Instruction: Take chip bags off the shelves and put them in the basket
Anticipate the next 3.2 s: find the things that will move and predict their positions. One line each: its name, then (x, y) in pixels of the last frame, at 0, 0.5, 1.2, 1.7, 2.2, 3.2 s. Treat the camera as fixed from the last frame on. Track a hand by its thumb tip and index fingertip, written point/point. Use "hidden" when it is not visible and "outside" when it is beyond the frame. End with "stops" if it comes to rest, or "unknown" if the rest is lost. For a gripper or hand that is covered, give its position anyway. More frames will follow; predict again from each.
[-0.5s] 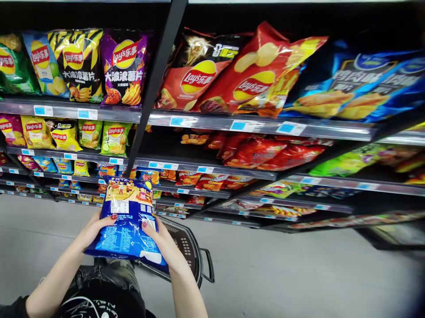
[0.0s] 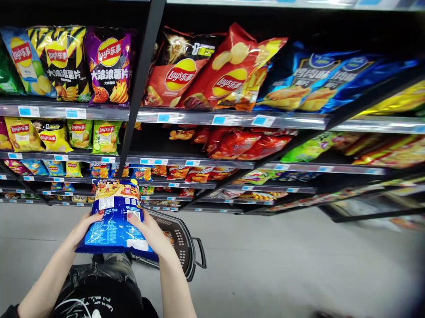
blue barbecue chip bag: (118, 221) (115, 218) (91, 208) (96, 214) (118, 203) (110, 206)
left hand: (105, 213)/(107, 211) (101, 211)/(104, 208) (79, 222)/(87, 211) (76, 218)/(88, 214) unknown
right hand: (129, 214)/(129, 206) (124, 215)/(133, 206) (118, 230)/(120, 209) (115, 222)/(112, 208) (108, 222)/(124, 193) (121, 219)/(123, 199)

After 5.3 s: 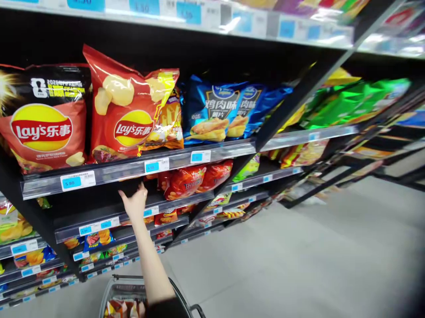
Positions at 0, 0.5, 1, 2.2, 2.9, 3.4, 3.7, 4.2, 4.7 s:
right hand: (124, 192)/(137, 186) (127, 172)/(132, 169) outside/(85, 286) unknown

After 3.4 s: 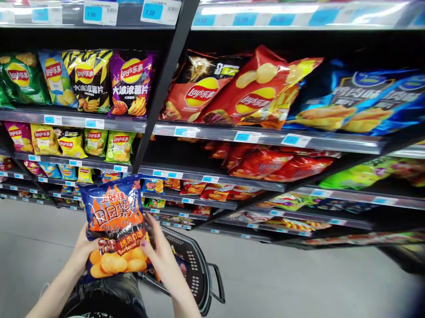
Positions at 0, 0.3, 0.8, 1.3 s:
blue barbecue chip bag: (116, 228) (117, 234) (118, 260) (120, 250)
left hand: (105, 238)/(100, 218) (107, 240)/(101, 212) (94, 230)/(106, 229) (102, 230)/(104, 220)
right hand: (141, 239)/(145, 215) (133, 249)/(130, 225) (145, 261)/(125, 247) (150, 239)/(133, 225)

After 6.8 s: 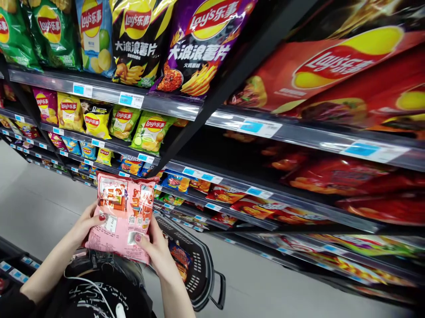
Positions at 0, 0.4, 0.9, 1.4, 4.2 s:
red and pink tomato chip bag: (124, 217) (120, 220) (143, 209) (123, 221) (117, 208)
left hand: (108, 216)/(110, 203) (110, 207)/(115, 206) (120, 224)/(118, 202) (110, 228)/(110, 208) (109, 207)/(113, 205)
right hand: (136, 232)/(138, 205) (136, 222)/(133, 209) (137, 227)/(155, 213) (151, 242)/(155, 217) (133, 208)/(129, 199)

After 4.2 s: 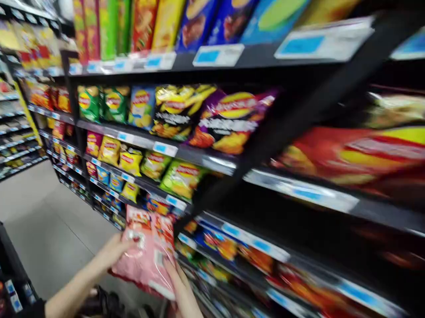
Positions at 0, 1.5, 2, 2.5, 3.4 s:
red and pink tomato chip bag: (147, 252) hidden hidden outside hidden

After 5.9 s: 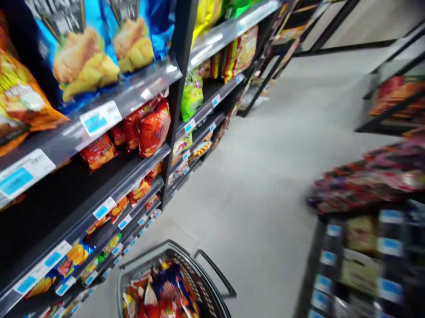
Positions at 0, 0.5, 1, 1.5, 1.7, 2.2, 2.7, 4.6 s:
red and pink tomato chip bag: (99, 152) (107, 163) (117, 178) outside outside outside outside outside
right hand: (148, 299)/(155, 293) (79, 164)/(99, 150) (97, 204)/(98, 187) outside unknown

